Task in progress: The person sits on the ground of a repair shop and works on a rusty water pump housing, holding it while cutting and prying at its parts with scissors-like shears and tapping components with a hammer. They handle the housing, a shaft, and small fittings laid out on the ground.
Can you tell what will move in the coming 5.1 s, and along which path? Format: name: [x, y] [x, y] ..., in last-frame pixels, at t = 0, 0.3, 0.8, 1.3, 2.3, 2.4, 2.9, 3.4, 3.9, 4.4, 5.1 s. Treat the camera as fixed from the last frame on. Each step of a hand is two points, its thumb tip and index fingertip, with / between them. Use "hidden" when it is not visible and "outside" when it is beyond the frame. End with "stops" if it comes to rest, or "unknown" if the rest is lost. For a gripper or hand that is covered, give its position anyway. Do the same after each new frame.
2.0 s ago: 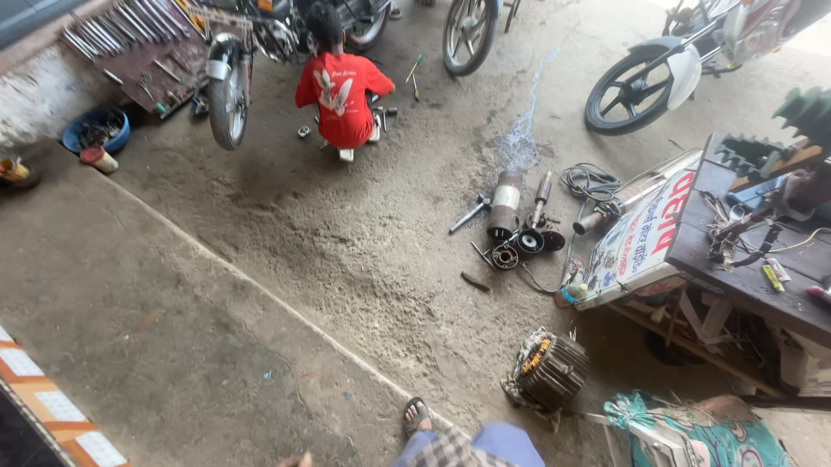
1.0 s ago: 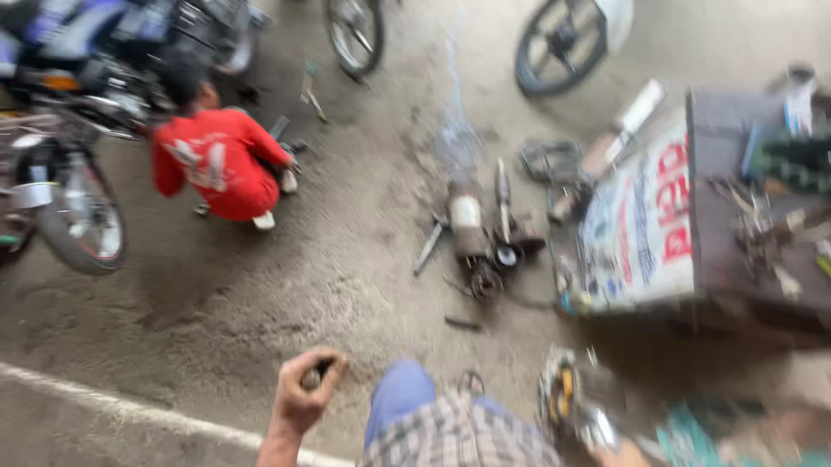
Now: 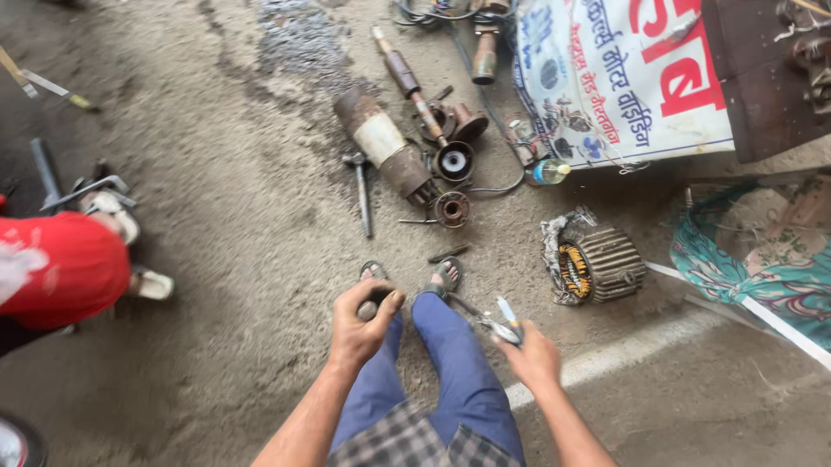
rusty cylindrical pump housing: [383, 143] [383, 143] [383, 143] [383, 143] [387, 145] [385, 145] [378, 157] [398, 190] [348, 149] [337, 144] [384, 148]
large steel shears: [493, 322] [462, 250] [429, 219] [443, 220] [412, 213] stops
long iron chisel rod: [370, 309] [370, 272] [352, 208] [402, 220] [357, 181] [365, 199] [379, 239] stops
left hand: [420, 271]/[414, 269] [422, 215]/[418, 216] [359, 147]/[365, 143] [424, 177]/[430, 184] [356, 114]/[349, 112] [365, 131]/[354, 125] [376, 163]/[358, 175] [380, 204]/[400, 210] [354, 146]/[289, 101] [343, 128]/[268, 96] [391, 175]/[364, 130]
right hand: [481, 326]/[510, 315] [455, 270]/[468, 256] [445, 244]/[441, 235] [453, 243]/[461, 225] [388, 164]/[406, 172] [385, 161]/[402, 167] [374, 182]/[389, 201] [390, 222]/[409, 227] [291, 106]/[319, 113] [272, 113]/[300, 126] [445, 142]/[437, 147]

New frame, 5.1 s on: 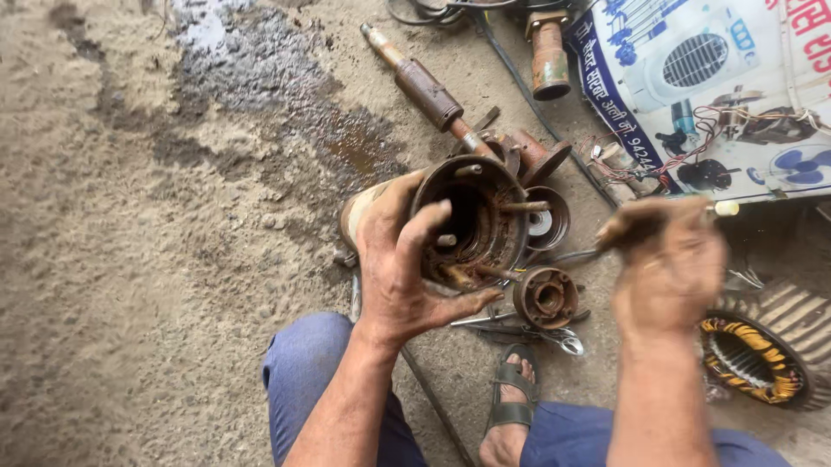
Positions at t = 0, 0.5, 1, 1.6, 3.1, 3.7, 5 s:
rusty cylindrical pump housing: [448, 221] [494, 228] [475, 230] [448, 223] [403, 217] [419, 224] [427, 208]
large steel shears: [530, 332] [530, 332] [522, 336] [524, 333] [692, 207] [733, 167] [542, 144]
left hand: [506, 286]/[446, 190] [454, 288]/[400, 231] [440, 294]/[377, 233] [432, 288]/[364, 233] [461, 277]/[392, 209] [480, 267]/[413, 201] [437, 256]/[326, 146]
right hand: [699, 194]/[630, 210] [596, 319]/[598, 331] [522, 304]/[518, 314] [510, 305]/[518, 324] [655, 226]/[703, 195] [740, 147]/[776, 106] [558, 129]/[532, 132]

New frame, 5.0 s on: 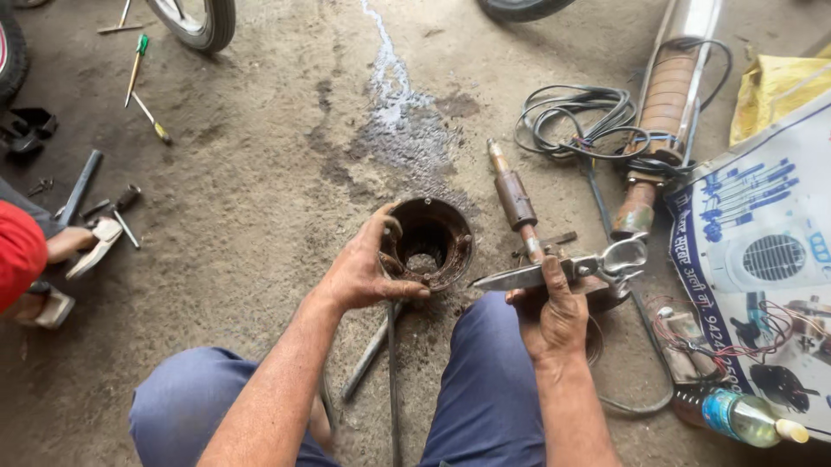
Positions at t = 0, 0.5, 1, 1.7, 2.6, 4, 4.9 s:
rusty cylindrical pump housing: [426, 244] [422, 245] [430, 250] [441, 262] [438, 257] [457, 268] [455, 266]
large steel shears: [578, 269] [570, 273] [558, 215] [537, 176] [554, 215] [580, 298] [568, 303]
left hand: [439, 297]/[407, 198] [423, 302]/[393, 198] [432, 301]/[435, 234] [448, 246]/[450, 241] [455, 247]/[448, 231] [448, 332]/[488, 224] [430, 331]/[476, 219]
right hand: [554, 244]/[547, 244] [531, 273]/[531, 267] [516, 230]/[510, 230] [460, 214]/[472, 208] [505, 234]/[503, 220] [534, 302]/[534, 288] [525, 304]/[525, 291]

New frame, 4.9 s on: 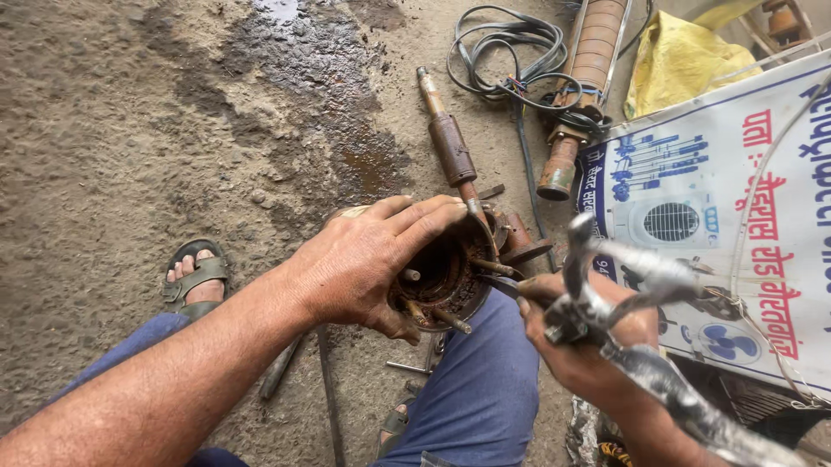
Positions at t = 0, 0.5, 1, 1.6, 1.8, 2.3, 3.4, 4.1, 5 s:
large steel shears: [584, 315] [589, 321] [574, 307] [589, 306] [581, 308] [588, 321] [584, 308] [597, 310] [569, 290]
left hand: [405, 343]/[463, 202] [400, 339]/[453, 200] [399, 340]/[451, 202] [400, 342]/[454, 204] [395, 339]/[448, 203] [397, 339]/[449, 200] [402, 342]/[454, 186] [405, 336]/[449, 176] [411, 338]/[453, 172]
right hand: [530, 313]/[528, 296] [524, 312]/[524, 300] [518, 306]/[515, 295] [530, 307]/[527, 293] [524, 311]/[519, 300] [534, 308]/[533, 292] [534, 281]/[530, 254] [534, 281]/[530, 249] [542, 278]/[525, 261]

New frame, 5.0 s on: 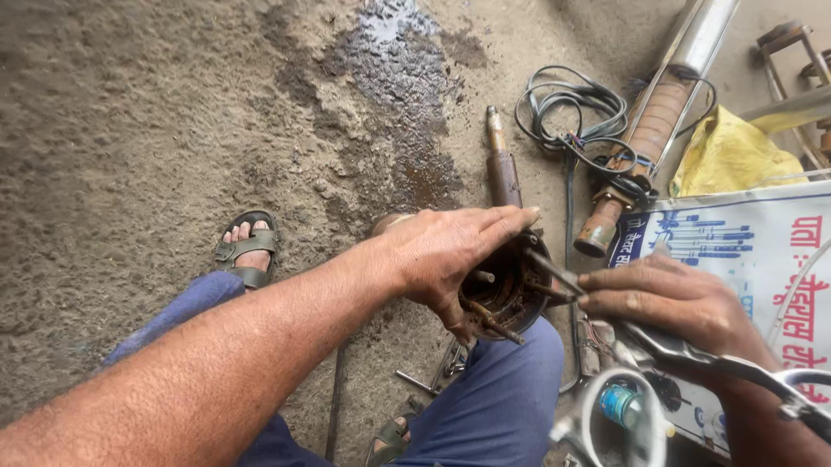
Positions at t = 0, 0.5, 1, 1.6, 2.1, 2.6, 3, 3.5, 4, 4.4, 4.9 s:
rusty cylindrical pump housing: [491, 280] [490, 274] [490, 272] [487, 270] [484, 267] [485, 264] [490, 268] [486, 273] [485, 270] [477, 262] [466, 271]
large steel shears: [621, 335] [622, 325] [599, 322] [597, 307] [602, 305] [621, 303] [606, 340] [553, 318] [578, 295] [552, 293] [537, 302]
left hand: [457, 346]/[533, 204] [452, 338]/[526, 197] [448, 333]/[522, 190] [442, 328]/[514, 186] [440, 329]/[511, 183] [439, 330]/[505, 181] [453, 332]/[475, 180] [453, 334]/[479, 202] [450, 329]/[484, 201] [450, 329]/[485, 201] [444, 331]/[470, 202]
right hand: [595, 319]/[583, 299] [596, 317]/[581, 294] [577, 312]/[557, 290] [569, 300]/[550, 280] [572, 297]/[558, 275] [590, 302]/[575, 280] [556, 307]/[562, 291] [521, 282]/[538, 271] [525, 275]/[528, 259] [503, 282]/[508, 264] [496, 278]/[501, 262]

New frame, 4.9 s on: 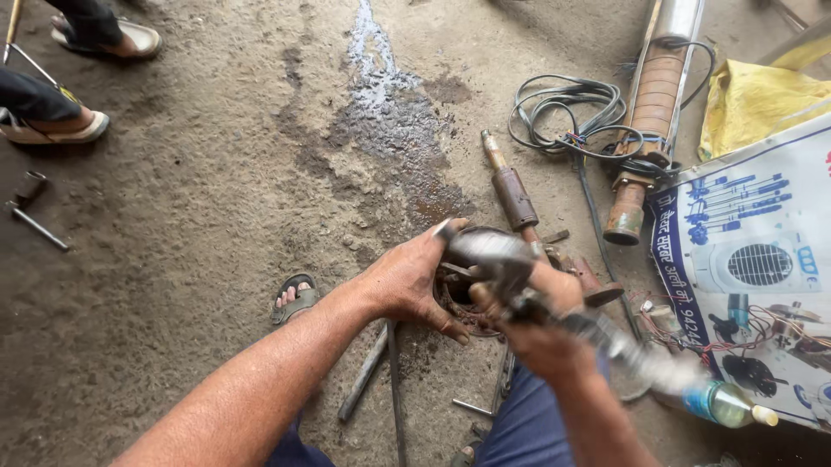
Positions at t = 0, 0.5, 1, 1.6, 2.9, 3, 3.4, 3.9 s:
rusty cylindrical pump housing: [470, 285] [475, 280] [481, 262] [465, 305] [473, 324] [471, 323] [456, 317] [462, 314]
large steel shears: [526, 298] [628, 356] [656, 370] [679, 360] [618, 385] [606, 394] [595, 445] [576, 453]
left hand: [460, 344]/[462, 223] [435, 332]/[480, 224] [479, 325]/[455, 207] [476, 374]/[436, 267] [515, 385]/[424, 292] [517, 391]/[430, 295] [533, 410]/[452, 310] [538, 418]/[463, 317]
right hand: [483, 284]/[485, 269] [569, 329]/[574, 315] [602, 338]/[612, 320] [618, 340]/[622, 325] [558, 369]/[561, 349] [563, 378]/[557, 351] [562, 417]/[567, 395] [551, 427]/[555, 402]

